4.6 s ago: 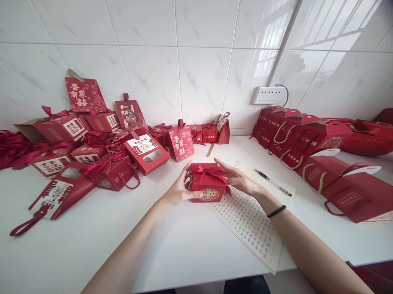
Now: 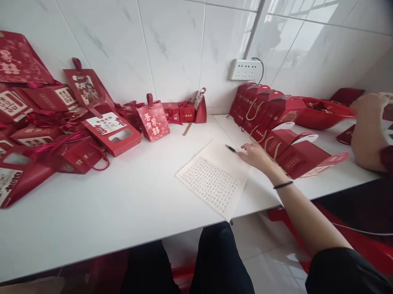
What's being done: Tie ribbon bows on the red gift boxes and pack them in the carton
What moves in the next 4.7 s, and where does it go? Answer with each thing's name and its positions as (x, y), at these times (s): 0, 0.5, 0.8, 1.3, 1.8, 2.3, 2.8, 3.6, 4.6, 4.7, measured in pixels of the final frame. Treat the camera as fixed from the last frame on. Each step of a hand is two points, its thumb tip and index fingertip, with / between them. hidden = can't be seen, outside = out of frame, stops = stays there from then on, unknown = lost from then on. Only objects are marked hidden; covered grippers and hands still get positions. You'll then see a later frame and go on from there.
black and clear pen: (236, 152) (253, 158) (248, 184) (232, 196) (242, 209) (242, 203) (241, 203) (250, 203) (198, 156) (198, 156)
open lined notebook: (215, 178) (216, 179) (196, 187) (199, 192) (202, 191) (204, 192) (212, 196) (198, 189) (187, 182) (187, 182)
right hand: (240, 152)/(241, 150) (252, 158)/(247, 150) (224, 181)/(225, 182) (207, 185)/(209, 187) (203, 190)/(211, 198) (206, 193)/(212, 206) (208, 194)/(213, 206) (221, 192)/(226, 206) (207, 144)/(201, 135) (207, 144)/(206, 137)

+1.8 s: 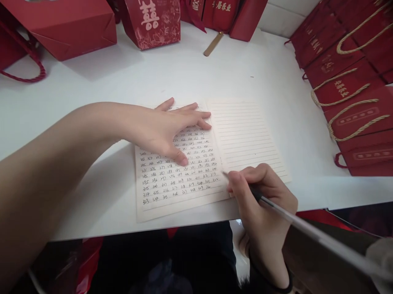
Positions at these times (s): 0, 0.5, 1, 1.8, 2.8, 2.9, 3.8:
black and clear pen: (295, 220) (292, 207) (291, 206) (312, 214) (228, 100) (228, 100) (227, 87)
open lined notebook: (209, 157) (210, 158) (212, 158) (209, 158) (199, 154) stops
red window box with white label: (71, 23) (71, 23) (71, 23) (71, 23) (71, 23) (71, 23) outside
left hand: (181, 135)/(190, 122) (170, 116)/(175, 121) (151, 117)/(157, 123) (187, 159)/(204, 131) (178, 84)/(181, 85) (104, 9)/(112, 6) outside
right hand: (230, 170)/(241, 187) (229, 174)/(238, 200) (233, 176)/(240, 200) (264, 183)/(269, 210) (252, 80)/(246, 55) (250, 80)/(250, 63) (229, 98)/(221, 91)

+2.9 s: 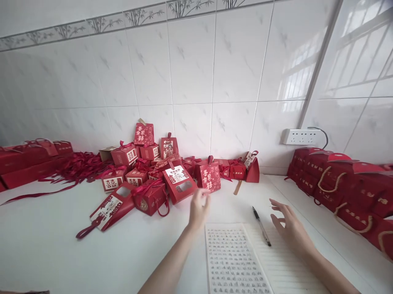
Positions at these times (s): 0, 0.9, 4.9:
black and clear pen: (261, 225) (259, 217) (293, 216)
red window box with white label: (180, 181) (182, 180) (210, 194)
left hand: (209, 196)/(210, 193) (182, 190)/(168, 184) (207, 206)/(201, 193)
right hand: (272, 212)/(268, 201) (263, 222)/(256, 217) (285, 210)/(281, 205)

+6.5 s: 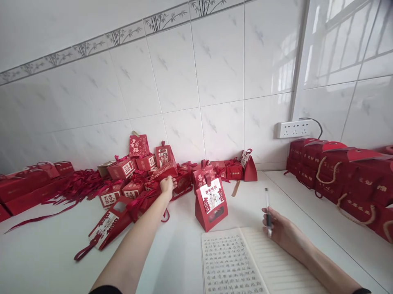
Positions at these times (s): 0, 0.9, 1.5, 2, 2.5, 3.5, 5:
black and clear pen: (268, 212) (275, 211) (335, 206) (312, 205) (300, 212) (323, 199) (273, 180)
red window box with white label: (212, 203) (212, 203) (212, 203) (212, 203) (212, 203) (285, 196) (255, 174)
red floral gift box: (165, 172) (160, 168) (255, 190) (242, 180) stops
left hand: (171, 174)/(173, 176) (166, 180)/(166, 178) (255, 210)/(248, 216) (271, 201)/(268, 197) (209, 201)/(198, 186) (224, 235)/(229, 230) (225, 238)/(230, 233)
right hand: (266, 208)/(264, 211) (271, 206)/(269, 207) (337, 196)/(331, 206) (314, 197)/(308, 203) (294, 200)/(291, 203) (290, 201)/(309, 199) (256, 182)/(267, 178)

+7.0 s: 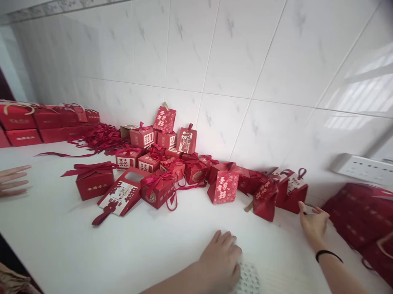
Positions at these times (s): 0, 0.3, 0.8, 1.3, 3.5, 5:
black and clear pen: (312, 213) (268, 205) (333, 234) (312, 218) (213, 196) (262, 231)
red floral gift box: (265, 201) (264, 197) (311, 212) (304, 204) (306, 215) (306, 215)
left hand: (241, 269)/(240, 253) (238, 265)/(241, 255) (236, 262)/(240, 255) (238, 266)/(240, 256) (228, 256)/(243, 255) (229, 250)/(238, 251)
right hand: (297, 196)/(311, 204) (261, 195)/(276, 195) (310, 220)/(323, 224) (280, 199)/(294, 200) (220, 200)/(219, 199) (258, 238)/(249, 227)

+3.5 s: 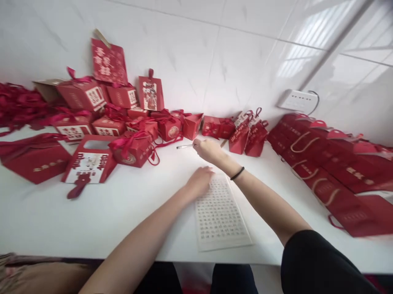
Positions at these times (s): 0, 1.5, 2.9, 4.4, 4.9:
black and clear pen: (189, 145) (229, 158) (213, 158) hidden hidden
red box with couple illustration: (150, 93) (150, 93) (152, 91) (231, 176) (248, 163)
left hand: (207, 182)/(217, 178) (208, 178)/(214, 177) (166, 107)/(158, 99) (213, 164)/(209, 160) (231, 190)/(239, 171)
right hand: (196, 146)/(195, 146) (227, 163)/(221, 158) (220, 167)/(211, 168) (234, 161)/(230, 164) (230, 174)/(229, 161)

